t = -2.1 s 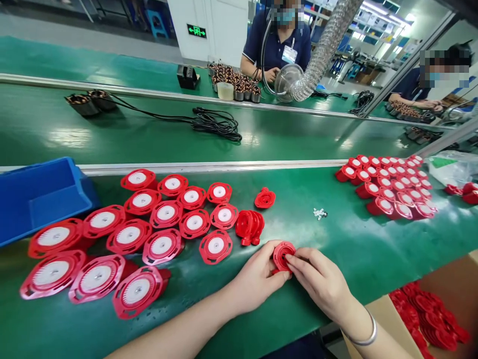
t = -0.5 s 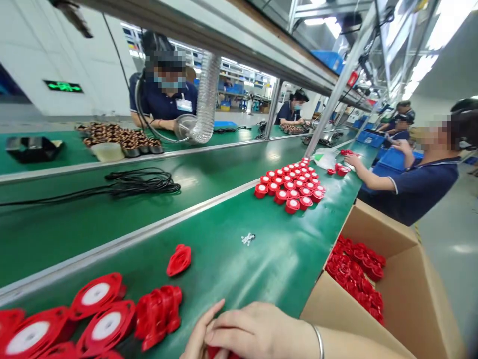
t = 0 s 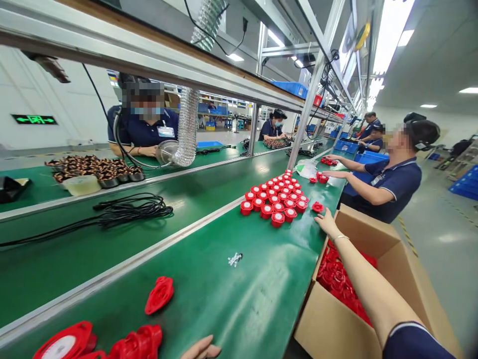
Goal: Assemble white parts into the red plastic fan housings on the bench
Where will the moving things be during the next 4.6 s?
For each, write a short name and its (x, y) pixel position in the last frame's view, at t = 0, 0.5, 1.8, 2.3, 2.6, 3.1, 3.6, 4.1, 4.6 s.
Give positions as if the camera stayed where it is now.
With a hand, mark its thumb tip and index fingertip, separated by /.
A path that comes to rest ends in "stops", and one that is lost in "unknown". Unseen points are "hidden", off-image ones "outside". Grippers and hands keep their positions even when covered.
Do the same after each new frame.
red round plastic housing: (160, 295) (160, 295) outside outside outside outside outside outside outside
right hand: (312, 213)/(314, 209) (277, 236)/(274, 228) (233, 270)/(233, 273) (235, 267)/(237, 272) (234, 271)/(236, 275) outside outside (240, 263)/(242, 265) (235, 269)/(239, 272)

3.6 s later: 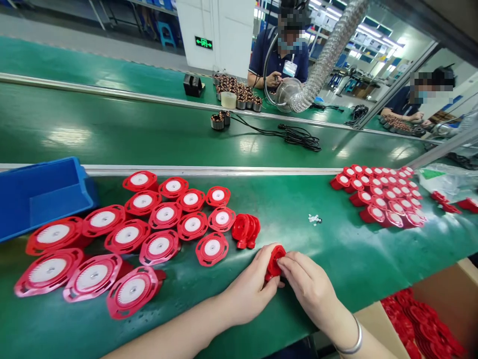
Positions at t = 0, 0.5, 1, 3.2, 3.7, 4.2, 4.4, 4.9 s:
red round plastic housing: (276, 261) (282, 259) (282, 257) (389, 250) outside outside hidden hidden
red round plastic housing: (253, 230) (253, 230) (253, 230) (253, 230) (253, 230) (253, 230) (253, 230) (266, 232)
red round plastic housing: (246, 229) (246, 229) (246, 229) (246, 229) (246, 229) (246, 229) (246, 229) (258, 231)
red round plastic housing: (238, 228) (238, 228) (238, 228) (238, 228) (238, 228) (238, 228) (238, 228) (252, 231)
left hand: (279, 278)/(286, 251) (292, 270)/(287, 251) (292, 272)/(286, 252) unknown
right hand: (285, 269)/(275, 263) (324, 225)/(321, 228) (322, 227)/(320, 232) (366, 254)/(374, 237) (422, 234)/(429, 233) (373, 229)/(370, 220) (294, 248)/(283, 228) (262, 244)/(255, 231)

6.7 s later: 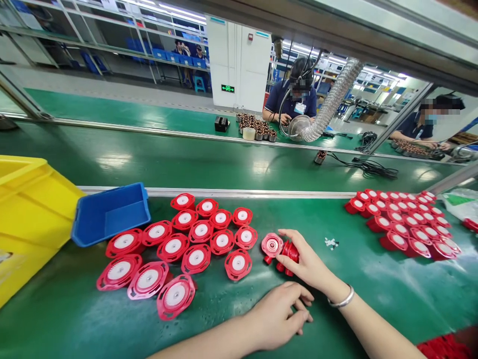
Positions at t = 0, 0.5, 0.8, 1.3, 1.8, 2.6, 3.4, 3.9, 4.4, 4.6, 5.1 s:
red round plastic housing: (291, 258) (308, 267) (295, 295) (297, 298) (301, 291) (298, 290) (298, 286) (298, 289) (301, 289) (301, 288) (299, 284)
left hand: (305, 315)/(314, 307) (318, 305)/(313, 288) (313, 296)/(312, 289) (312, 290)/(311, 291) (319, 306)/(312, 285) (316, 306)/(309, 280) (309, 311)/(307, 281) (309, 317)/(308, 282) (317, 308)/(309, 277) stops
right hand: (280, 256)/(278, 234) (304, 268)/(296, 251) (314, 293)/(295, 269) (336, 245)/(332, 250) (334, 251)/(334, 256) (333, 255)/(334, 261) (308, 298)/(297, 290) (308, 302)/(297, 290) (340, 249)/(338, 251) (337, 246)/(334, 248) (312, 281)/(310, 282)

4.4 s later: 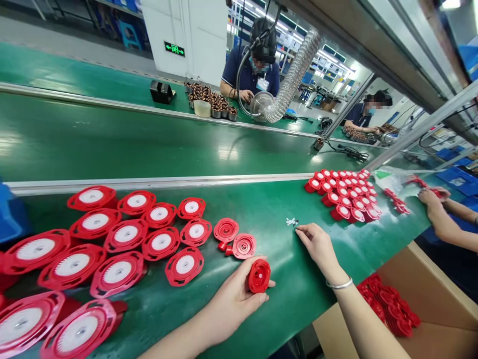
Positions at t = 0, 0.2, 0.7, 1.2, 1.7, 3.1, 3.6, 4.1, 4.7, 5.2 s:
red round plastic housing: (259, 276) (259, 276) (255, 272) (253, 273) (253, 273) (255, 273) (254, 273) (253, 275) (257, 302) (388, 237)
red round plastic housing: (243, 245) (243, 245) (243, 245) (243, 245) (243, 245) (243, 245) (243, 245) (243, 245) (243, 245) (253, 254)
left hand: (273, 294)/(268, 262) (273, 294)/(268, 262) (270, 294)/(266, 264) (268, 297)/(264, 268) (268, 295)/(265, 265) (264, 300)/(265, 265) (262, 299)/(263, 267) (266, 291)/(265, 263) unknown
right hand: (298, 228)/(297, 230) (295, 225)/(294, 228) (270, 266)/(268, 268) (266, 282)/(254, 273) (271, 291)/(256, 273) (267, 298)/(255, 273) (266, 298)/(255, 272) (280, 283)/(273, 258) (257, 319)/(253, 286) (380, 228)/(382, 230)

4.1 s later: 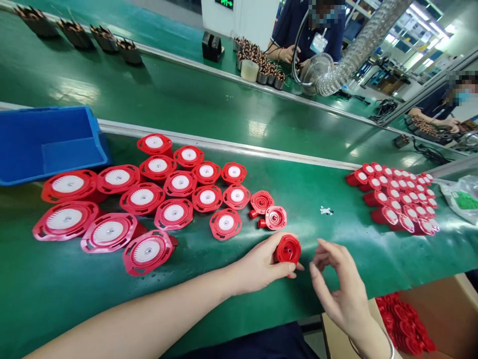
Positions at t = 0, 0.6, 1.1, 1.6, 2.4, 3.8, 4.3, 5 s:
red round plastic housing: (288, 250) (288, 275) (442, 259) hidden hidden hidden hidden hidden
red round plastic housing: (276, 217) (276, 217) (284, 230) (292, 242) (300, 256) (288, 236) stops
right hand: (313, 267)/(313, 241) (286, 290)/(286, 260) (434, 247)/(435, 249) (405, 239)/(401, 234) (323, 207)/(320, 210) (320, 203)/(318, 208) (321, 205)/(318, 210) (302, 238)/(296, 237)

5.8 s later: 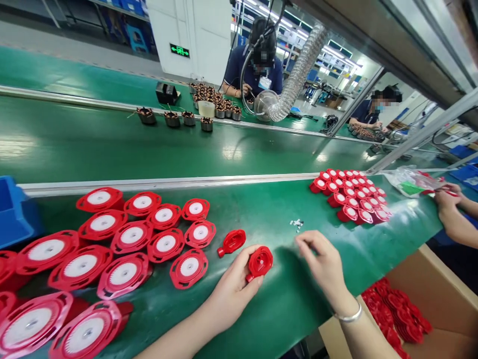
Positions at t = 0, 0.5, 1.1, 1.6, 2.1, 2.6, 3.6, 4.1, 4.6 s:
red round plastic housing: (260, 261) (270, 253) (256, 256) (234, 262) (220, 263) (216, 269) (252, 281) (387, 248) (417, 199)
right hand: (298, 241)/(295, 244) (305, 223)/(301, 223) (286, 246)/(284, 249) (267, 263)/(260, 263) (272, 272)/(259, 259) (270, 275)/(257, 258) (271, 292)/(265, 263) (356, 247)/(363, 236) (385, 227)/(388, 224)

